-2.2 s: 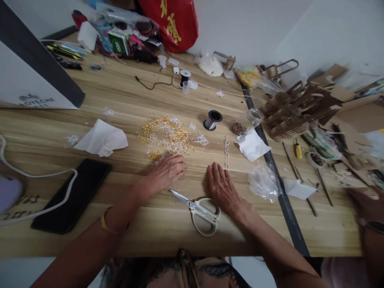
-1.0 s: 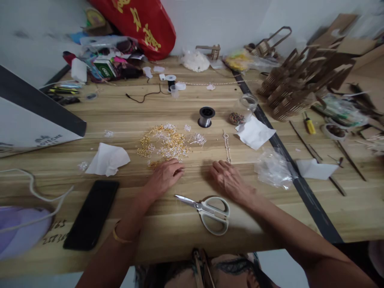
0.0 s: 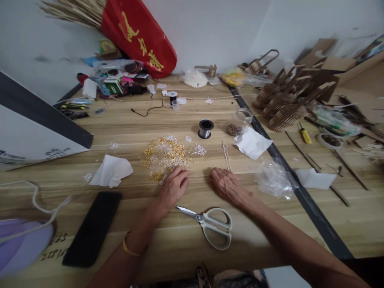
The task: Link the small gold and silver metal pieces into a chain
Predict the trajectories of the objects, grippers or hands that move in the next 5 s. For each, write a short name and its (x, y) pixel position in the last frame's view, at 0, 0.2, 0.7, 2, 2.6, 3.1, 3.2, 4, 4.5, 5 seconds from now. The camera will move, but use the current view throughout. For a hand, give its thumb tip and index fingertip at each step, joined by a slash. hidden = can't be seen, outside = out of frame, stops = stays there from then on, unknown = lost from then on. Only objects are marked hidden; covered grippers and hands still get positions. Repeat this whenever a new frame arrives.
left hand: (187, 178)/(193, 175) (189, 178)/(196, 170) (193, 182)/(194, 185) (192, 188)/(194, 186) (194, 187)/(193, 190) (193, 183)/(194, 185) (192, 183)/(193, 184) (194, 185)/(194, 188) (192, 183)/(192, 186) (182, 175)/(184, 177)
right hand: (212, 178)/(212, 180) (212, 178)/(213, 180) (208, 182)/(207, 184) (204, 187)/(204, 188) (205, 186)/(205, 188) (204, 188)/(199, 182) (204, 187)/(199, 184) (203, 184)/(203, 185) (198, 185)/(197, 183) (195, 178)/(195, 180)

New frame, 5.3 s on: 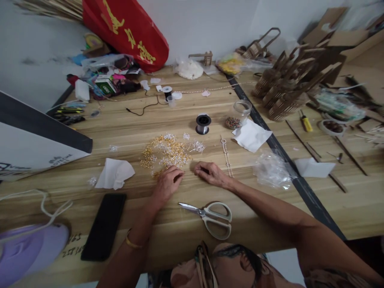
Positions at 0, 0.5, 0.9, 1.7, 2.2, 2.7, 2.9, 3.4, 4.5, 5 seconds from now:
left hand: (182, 176)/(186, 176) (188, 176)/(190, 177) (194, 182)/(198, 182) (194, 185)/(198, 183) (194, 179)/(194, 183) (190, 176)/(191, 178) (187, 173)/(188, 175) (186, 176)/(189, 177) (189, 178)/(189, 180) (186, 174)/(188, 176)
right hand: (196, 172)/(196, 174) (208, 152)/(202, 154) (218, 161)/(210, 150) (213, 179)/(212, 170) (209, 173)/(209, 176) (203, 174)/(204, 174) (198, 179)/(200, 179) (199, 180)/(196, 180) (196, 177)/(196, 177) (194, 175)/(193, 177)

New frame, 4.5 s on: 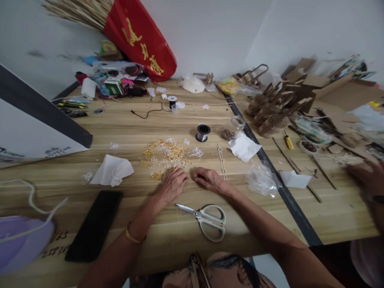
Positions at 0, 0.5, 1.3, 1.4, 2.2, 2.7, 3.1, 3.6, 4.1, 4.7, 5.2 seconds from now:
left hand: (188, 179)/(187, 181) (186, 175)/(187, 178) (184, 177)/(188, 177) (186, 180)/(188, 179) (185, 174)/(185, 176) (186, 174)/(187, 176) (186, 171)/(184, 169) (186, 174)/(184, 173) (185, 173)/(182, 173) (182, 170)/(181, 167) (183, 168)/(182, 169)
right hand: (195, 179)/(194, 179) (194, 177)/(192, 179) (193, 178)/(193, 179) (193, 178)/(193, 179) (191, 182)/(189, 177) (195, 178)/(189, 176) (196, 177)/(190, 174) (194, 177)/(190, 166) (187, 176)/(184, 174) (185, 173)/(186, 175) (187, 172)/(188, 175)

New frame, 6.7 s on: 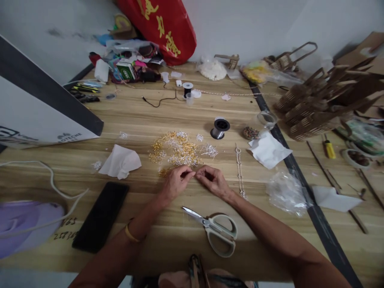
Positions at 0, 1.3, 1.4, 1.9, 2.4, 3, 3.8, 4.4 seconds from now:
left hand: (194, 173)/(192, 177) (189, 177)/(189, 176) (187, 175)/(187, 175) (185, 180)/(184, 184) (192, 177)/(192, 180) (192, 174)/(192, 178) (194, 174)/(192, 173) (192, 172)/(192, 172)

